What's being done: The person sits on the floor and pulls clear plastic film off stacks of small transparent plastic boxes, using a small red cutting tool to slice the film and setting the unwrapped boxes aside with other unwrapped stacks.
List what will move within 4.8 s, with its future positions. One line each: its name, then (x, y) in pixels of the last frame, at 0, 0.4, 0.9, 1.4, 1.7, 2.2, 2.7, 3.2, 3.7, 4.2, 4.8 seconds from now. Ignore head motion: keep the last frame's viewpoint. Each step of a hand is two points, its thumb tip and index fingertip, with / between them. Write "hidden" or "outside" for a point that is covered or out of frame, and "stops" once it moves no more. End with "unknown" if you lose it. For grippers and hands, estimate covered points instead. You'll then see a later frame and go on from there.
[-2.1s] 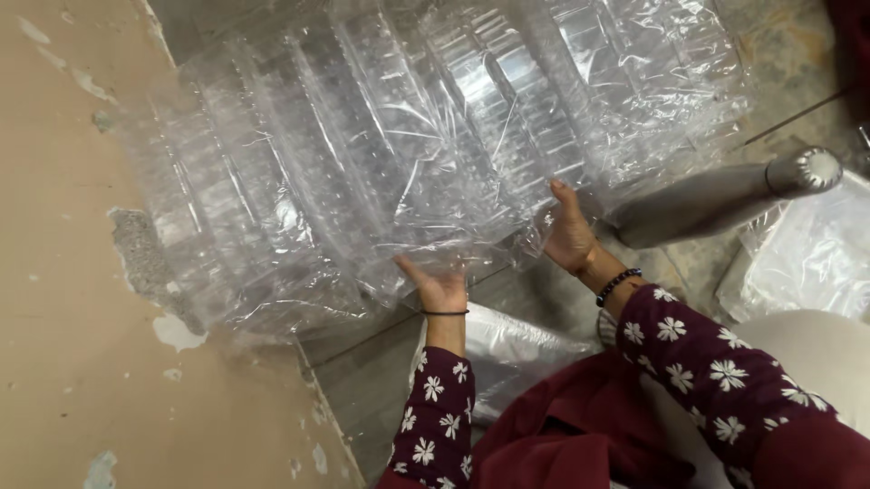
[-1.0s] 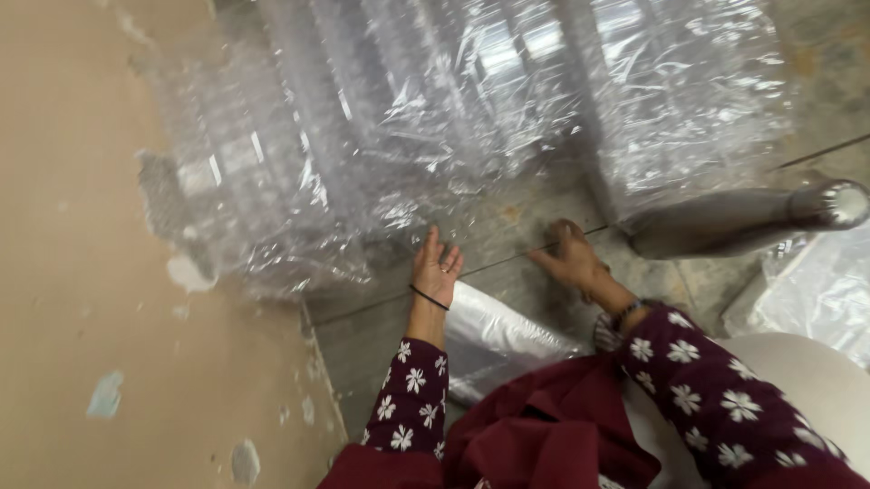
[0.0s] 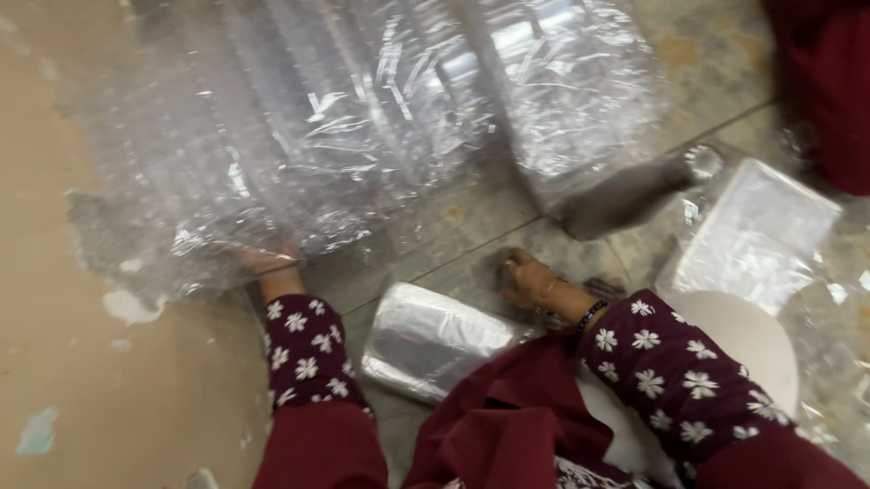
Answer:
steel water bottle: (636, 194) (636, 194) (469, 291) (239, 344) (281, 343) stops
small film-wrapped bundle of clear boxes: (571, 88) (571, 88) (571, 88) (571, 88) (571, 88) (571, 88) (571, 49) (570, 32) (565, 33) (553, 19) (582, 13)
flat pack of clear plastic bags: (435, 342) (435, 342) (435, 342) (435, 342) (435, 342) (419, 354) (361, 372) stops
left hand: (199, 241)/(223, 195) (475, 265)/(452, 245) (493, 313)/(466, 255) (267, 328)/(198, 334) (385, 380)/(361, 374) (434, 389)/(400, 319) (586, 175)/(590, 175) (501, 131)/(498, 93) (481, 161)/(478, 163) (485, 154)/(483, 154) outside
right hand: (505, 296)/(504, 264) (673, 179)/(720, 136) (504, 339)/(513, 255) (504, 313)/(501, 276) (517, 319)/(525, 293) (599, 171)/(601, 180) (644, 121)/(629, 142) (653, 115)/(630, 128) (624, 130)/(611, 149) (617, 101)/(612, 133) (632, 120)/(616, 138)

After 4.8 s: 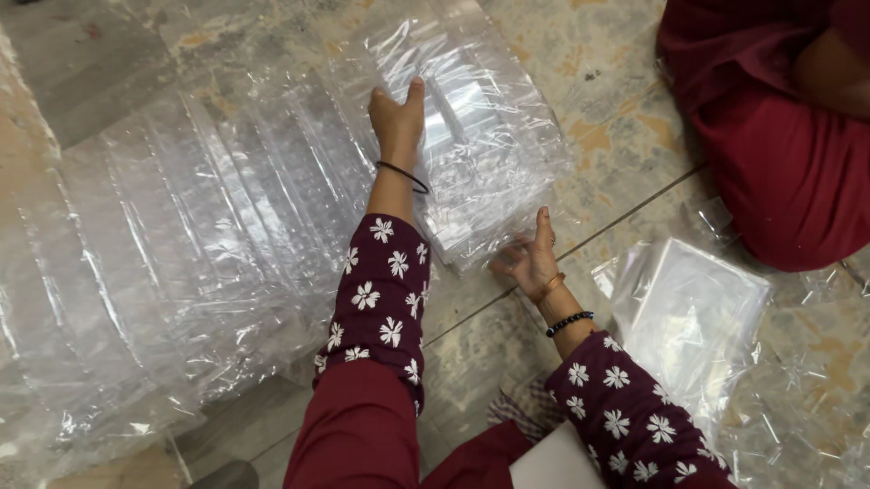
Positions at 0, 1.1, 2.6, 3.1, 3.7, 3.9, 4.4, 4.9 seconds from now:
small film-wrapped bundle of clear boxes: (465, 136) (446, 142) (403, 128) (403, 119) (388, 128) (352, 153) (350, 166) (383, 165)
left hand: (422, 71)/(376, 81) (476, 246)/(446, 238) (457, 251)/(425, 237) (403, 172)/(363, 197) (358, 180)/(365, 185) (314, 228)/(324, 240) (284, 247)/(304, 253) (374, 218)/(382, 173)
right hand: (543, 211)/(539, 219) (523, 204)/(539, 180) (496, 194)/(512, 168) (553, 310)/(558, 284) (561, 322)/(565, 294) (561, 326)/(565, 299) (565, 330)/(569, 304) (603, 334)/(607, 311)

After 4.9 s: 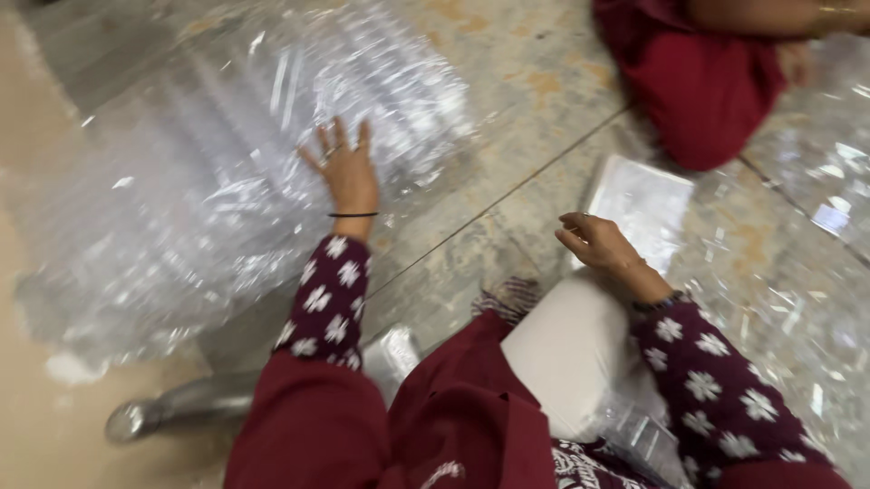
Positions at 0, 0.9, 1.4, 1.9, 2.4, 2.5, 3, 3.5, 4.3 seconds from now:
small film-wrapped bundle of clear boxes: (367, 102) (377, 118) stops
flat pack of clear plastic bags: (639, 211) (639, 211) (639, 211) (639, 211) (639, 211) (639, 211) (602, 217) (563, 225) (602, 239)
single clear plastic bag: hidden hidden hidden (519, 229) (638, 315) (639, 302) (612, 213) (513, 305) (759, 220)
left hand: (363, 152)/(366, 110) outside/(656, 455) (621, 451)/(642, 418) (506, 239)/(497, 234) (658, 451)/(663, 463) (631, 427)/(648, 426) (610, 205)/(595, 128) (551, 235)/(553, 192) (639, 292)/(631, 289)
right hand: (560, 232)/(564, 217) outside outside outside (643, 340)/(630, 334) (645, 308)/(636, 311) (701, 159)/(687, 174) (682, 337)/(645, 332) (813, 205)/(786, 253)

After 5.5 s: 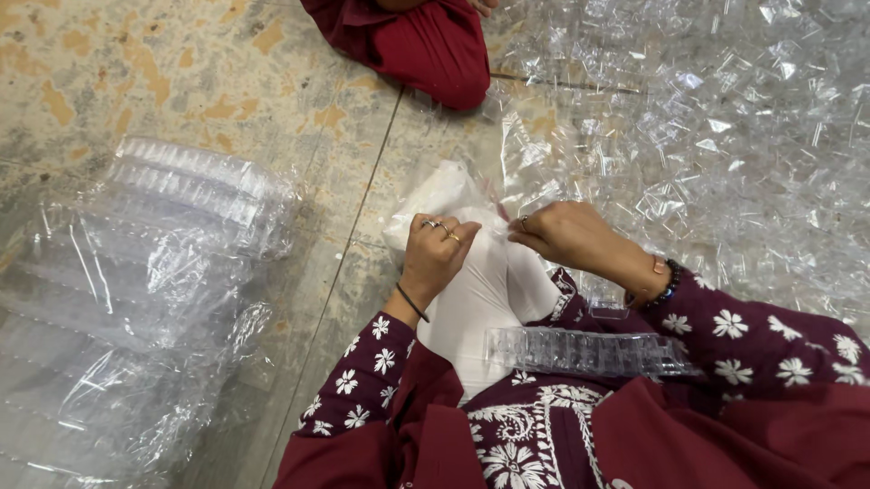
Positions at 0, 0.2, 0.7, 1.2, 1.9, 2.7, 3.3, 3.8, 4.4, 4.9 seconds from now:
flat pack of clear plastic bags: (435, 201) (435, 204) (433, 221) (429, 222) (338, 152) (372, 207) stops
single clear plastic bag: (523, 183) (522, 195) (550, 240) (585, 243) (607, 248) (649, 259) (740, 316) (694, 309) (685, 280) (644, 253)
left hand: (474, 231)/(474, 229) (481, 243)/(475, 247) (492, 257)/(484, 263) (503, 261)/(498, 254) (320, 60)/(311, 71) (621, 289)/(581, 173) (559, 306)/(557, 295) (522, 253)/(527, 245) (531, 235)/(538, 227) (517, 218)/(514, 226)
right hand: (515, 237)/(518, 229) (512, 245)/(519, 241) (565, 220)/(566, 221) (588, 242)/(588, 235) (818, 251)/(821, 258) (717, 263)/(706, 257) outside outside (837, 320)/(824, 320) (770, 230)/(777, 228)

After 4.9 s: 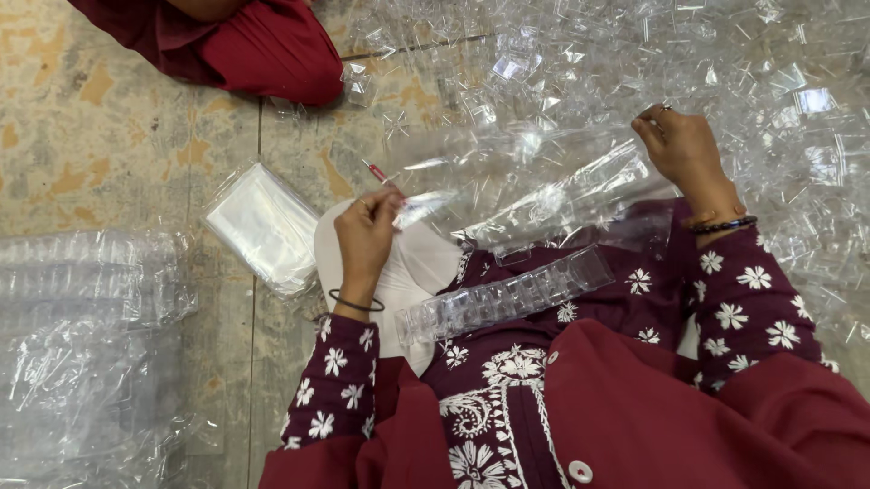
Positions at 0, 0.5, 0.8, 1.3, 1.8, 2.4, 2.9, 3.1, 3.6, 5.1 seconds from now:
curved stack of nested clear boxes: (503, 299) (503, 299) (503, 299) (503, 299) (515, 296) (564, 191) (556, 243) (545, 242) (530, 258) (527, 235)
single clear plastic bag: (530, 183) (544, 182) (528, 183) (531, 178) (396, 197) (473, 217) (474, 192) (490, 164) (480, 95) (514, 202)
left hand: (394, 190)/(398, 198) (505, 218)/(493, 234) (488, 215)/(472, 225) (425, 220)/(421, 193) (469, 347)/(435, 269) (559, 275)/(533, 261) (457, 207)/(450, 204) (463, 162)/(480, 109) (543, 176)/(595, 131) (504, 316)/(487, 332)
right hand: (634, 125)/(641, 121) (513, 240)/(513, 223) (555, 211)/(554, 215) (648, 164)/(654, 160) (573, 281)/(597, 268) (611, 73)/(624, 43) (565, 154)/(575, 109) (550, 160)/(554, 113) (519, 166)/(521, 136) (551, 202)/(570, 164)

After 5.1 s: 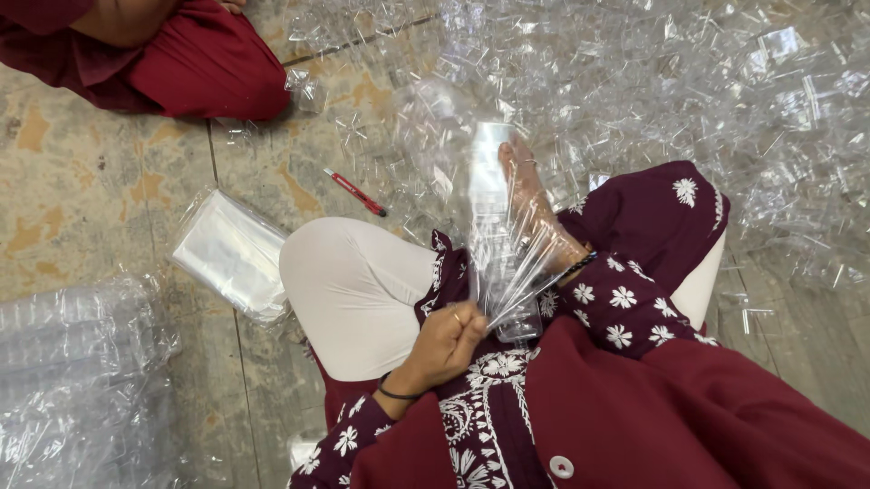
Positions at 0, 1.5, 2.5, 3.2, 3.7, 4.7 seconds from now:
curved stack of nested clear boxes: (500, 231) (552, 221) (496, 247) (476, 270) (511, 264) (558, 260)
single clear plastic bag: (483, 197) (540, 203) (464, 243) (447, 261) (477, 258) (532, 253)
left hand: (487, 319)/(474, 335) (604, 295)/(608, 287) (483, 327)/(489, 331) (470, 334)/(472, 341) (510, 341)/(510, 340) (364, 149)/(361, 158)
right hand: (522, 192)/(538, 147) (629, 278)/(626, 257) (653, 301)/(640, 305) (640, 180)/(620, 172) (613, 190)/(626, 161) (644, 161)/(644, 157)

